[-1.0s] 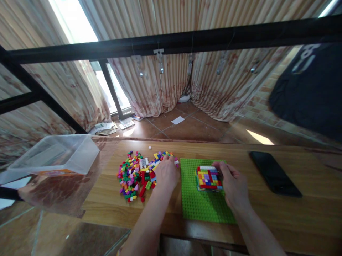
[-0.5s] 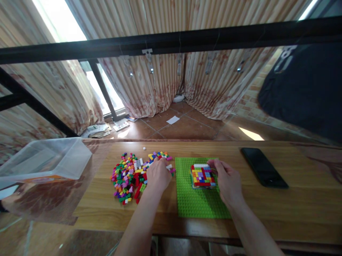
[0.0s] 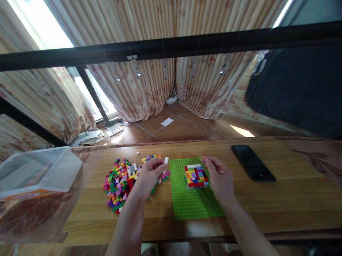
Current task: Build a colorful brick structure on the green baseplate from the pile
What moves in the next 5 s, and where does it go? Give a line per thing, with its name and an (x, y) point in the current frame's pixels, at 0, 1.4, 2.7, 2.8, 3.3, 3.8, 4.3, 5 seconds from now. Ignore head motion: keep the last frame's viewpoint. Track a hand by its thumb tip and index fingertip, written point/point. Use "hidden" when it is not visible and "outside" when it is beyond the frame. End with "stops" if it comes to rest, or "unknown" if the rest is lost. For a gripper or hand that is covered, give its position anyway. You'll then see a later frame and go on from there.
long white brick: (166, 161) (197, 174) (197, 173) (200, 171) (198, 172) (197, 171) hidden hidden
left hand: (168, 164)/(168, 165) (185, 169)/(185, 170) (186, 172)/(188, 171) (186, 172)/(189, 172) (184, 171)/(188, 171) (188, 172)/(197, 168) (186, 177)/(199, 169) (186, 176)/(199, 169)
right hand: (206, 159)/(202, 159) (197, 182)/(196, 167) (199, 175)/(202, 180) (202, 174)/(205, 180) (199, 175)/(203, 182) stops

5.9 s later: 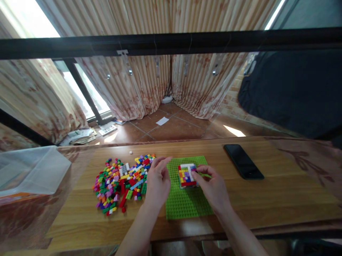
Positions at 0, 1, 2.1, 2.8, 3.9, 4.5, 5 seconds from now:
long light blue brick: (137, 184) (137, 184) hidden (186, 183) (188, 184) (191, 183) (193, 182)
left hand: (164, 170)/(174, 158) (128, 178)/(133, 176) (136, 187)/(139, 188) (184, 185)/(183, 188) (182, 179)/(181, 185) (187, 182)/(183, 184) (187, 180)/(185, 184)
right hand: (193, 172)/(196, 172) (199, 168)/(199, 170) (200, 164)/(201, 168) (188, 190)/(185, 183) (196, 184)/(192, 182) (197, 183)/(194, 182) (202, 181)/(199, 183)

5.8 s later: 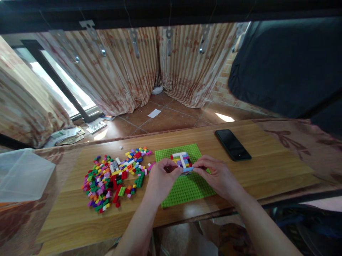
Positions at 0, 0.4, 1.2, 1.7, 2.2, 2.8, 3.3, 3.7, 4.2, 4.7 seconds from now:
left hand: (182, 168)/(179, 171) (182, 169)/(177, 170) (144, 159)/(146, 163) (125, 161)/(128, 163) (127, 162)/(131, 166) (136, 163)/(139, 166) (171, 175)/(172, 170) (179, 173)/(181, 173) stops
right hand: (194, 169)/(192, 171) (193, 169)/(192, 172) (205, 155)/(203, 155) (151, 191)/(146, 193) (151, 176)/(148, 175) (149, 180)/(147, 179) (190, 169)/(189, 166) (189, 171)/(186, 169) (189, 171)/(187, 171) (190, 171)/(183, 169)

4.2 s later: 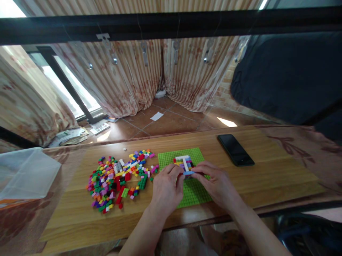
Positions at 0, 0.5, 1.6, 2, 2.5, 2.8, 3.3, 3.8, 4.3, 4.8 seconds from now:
long red brick: (120, 195) (120, 195) (120, 195) (120, 195) (120, 195) (120, 195) (120, 195) (120, 195) (117, 193) (125, 183)
left hand: (182, 175)/(185, 176) (181, 177)/(184, 175) (178, 179)/(184, 176) (180, 172)/(182, 176) (175, 167)/(175, 173) (155, 158)/(158, 162) (94, 161)/(96, 163) (75, 171)/(74, 172) (72, 173)/(69, 174) (100, 163)/(101, 165)
right hand: (192, 174)/(190, 174) (193, 174)/(186, 172) (193, 174)/(188, 175) (193, 174)/(187, 175) (205, 165)/(201, 160) (214, 160)/(210, 157) (160, 196)/(153, 196) (138, 203)/(133, 201) (115, 210)/(114, 201) (124, 191)/(121, 181)

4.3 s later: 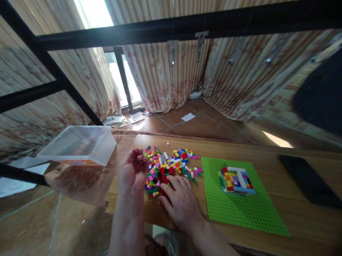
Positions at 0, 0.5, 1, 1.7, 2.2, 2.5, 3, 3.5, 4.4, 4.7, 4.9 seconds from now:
long red brick: (164, 181) (180, 175) (209, 174) (232, 173) (231, 173) (231, 176) (232, 177) (231, 176) (233, 178) stops
left hand: (136, 152)/(136, 152) (161, 150)/(162, 152) (215, 170)/(210, 167) (224, 170)/(223, 167) (229, 172)/(233, 166) (230, 172)/(233, 168) (229, 172)/(235, 168) (225, 172)/(230, 166) (234, 174)/(232, 172) stops
right hand: (162, 196)/(161, 187) (179, 182)/(177, 172) (209, 183)/(211, 166) (234, 181)/(233, 163) (235, 180)/(229, 163) (240, 173)/(234, 162) (240, 170)/(231, 165) (238, 171)/(233, 164) (237, 173)/(234, 173) stops

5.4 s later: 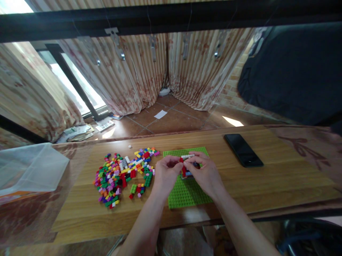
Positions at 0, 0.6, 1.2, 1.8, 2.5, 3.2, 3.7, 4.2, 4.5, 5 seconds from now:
left hand: (183, 164)/(182, 162) (183, 165)/(182, 161) (184, 161)/(182, 162) (184, 161)/(182, 162) (186, 160)/(183, 162) (184, 160)/(183, 162) (185, 162)/(182, 162) (166, 151)/(167, 156) (130, 151)/(133, 151) (86, 166)/(86, 162)
right hand: (185, 162)/(184, 164) (184, 165)/(184, 164) (183, 165)/(183, 164) (187, 162)/(182, 159) (189, 161)/(182, 160) (188, 161)/(182, 160) (188, 161)/(182, 160) (209, 149)/(205, 147) (196, 160)/(192, 156) (153, 186)/(145, 182)

